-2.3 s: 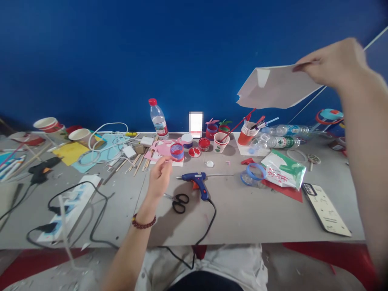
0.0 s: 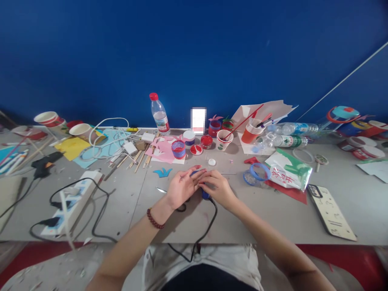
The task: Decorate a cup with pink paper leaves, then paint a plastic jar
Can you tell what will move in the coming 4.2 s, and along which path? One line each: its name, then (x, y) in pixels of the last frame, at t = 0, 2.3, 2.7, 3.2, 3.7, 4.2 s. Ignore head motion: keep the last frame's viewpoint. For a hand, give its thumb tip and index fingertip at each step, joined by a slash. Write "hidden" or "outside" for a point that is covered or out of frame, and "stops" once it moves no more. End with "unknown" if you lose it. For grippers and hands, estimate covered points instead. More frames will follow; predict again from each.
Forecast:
blue hot glue gun: (205, 194) (202, 173) (207, 166) stops
small white paper cutout: hidden (157, 152) (183, 162) stops
left hand: (189, 171)/(200, 168) (162, 152)/(158, 154) (183, 164)/(180, 165) stops
right hand: (201, 183)/(198, 184) (205, 184)/(212, 191) (208, 179)/(208, 182) (206, 183)/(208, 188) (206, 184)/(208, 188) (207, 184)/(212, 190)

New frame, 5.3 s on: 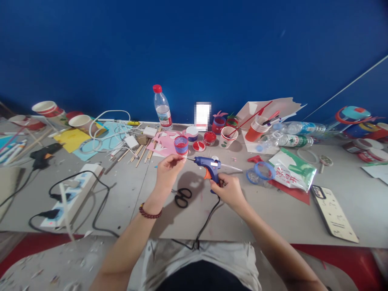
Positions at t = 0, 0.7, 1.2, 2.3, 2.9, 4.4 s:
blue hot glue gun: (210, 166) (211, 167) (205, 178) stops
purple and red plastic cup: (181, 145) (181, 145) (181, 145) (181, 146) (184, 156) (186, 155)
small white paper cutout: (185, 158) (181, 157) (169, 144) hidden hidden hidden
left hand: (187, 160)/(182, 160) (181, 157)/(179, 158) (171, 146)/(167, 146) (172, 151)/(174, 153) (178, 159)/(180, 158) (179, 157)/(176, 148)
right hand: (212, 182)/(221, 188) (213, 183)/(222, 189) (208, 189)/(214, 195) (186, 145)/(183, 147) (190, 152)/(190, 154) (192, 151)/(193, 153)

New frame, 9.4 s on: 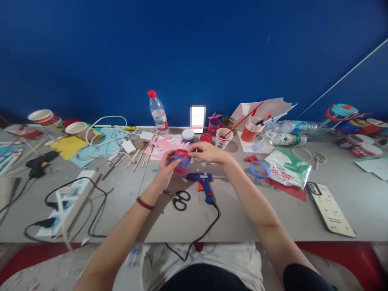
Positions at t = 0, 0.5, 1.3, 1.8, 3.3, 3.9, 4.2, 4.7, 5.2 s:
left hand: (180, 160)/(175, 152) (180, 160)/(175, 153) (170, 156)/(170, 151) (166, 155)/(167, 153) (169, 156)/(169, 155) (171, 156)/(171, 156) (183, 164)/(182, 163) (188, 169)/(187, 169) (187, 169)/(187, 169)
right hand: (188, 154)/(189, 157) (188, 155)/(189, 158) (191, 151)/(190, 155) (193, 154)/(187, 155) (201, 168)/(197, 170) (203, 168)/(200, 169) (194, 163)/(196, 163) (187, 166)/(191, 167) (188, 167)/(190, 167)

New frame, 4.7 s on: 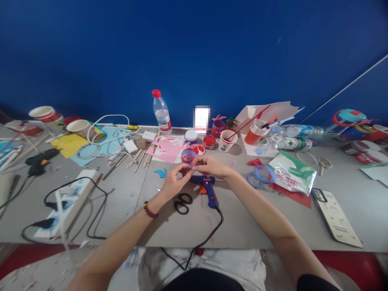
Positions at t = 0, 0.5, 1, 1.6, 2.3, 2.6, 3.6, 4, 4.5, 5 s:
blue hot glue gun: (207, 182) (207, 182) (207, 182) (207, 182) (206, 178) (220, 176) (219, 180) stops
small white paper cutout: (192, 168) (192, 168) (189, 167) (178, 159) (177, 159) (177, 158) (193, 169) stops
left hand: (192, 171)/(191, 171) (191, 171)/(191, 172) (190, 169)/(187, 170) (180, 159)/(176, 160) (178, 159)/(175, 160) (179, 159)/(175, 160) (193, 170)/(189, 171) stops
right hand: (191, 169)/(194, 169) (192, 170)/(194, 170) (194, 166)/(197, 167) (215, 185)/(224, 199) (206, 191)/(210, 194) (215, 197)/(214, 194) (211, 193)/(213, 194) stops

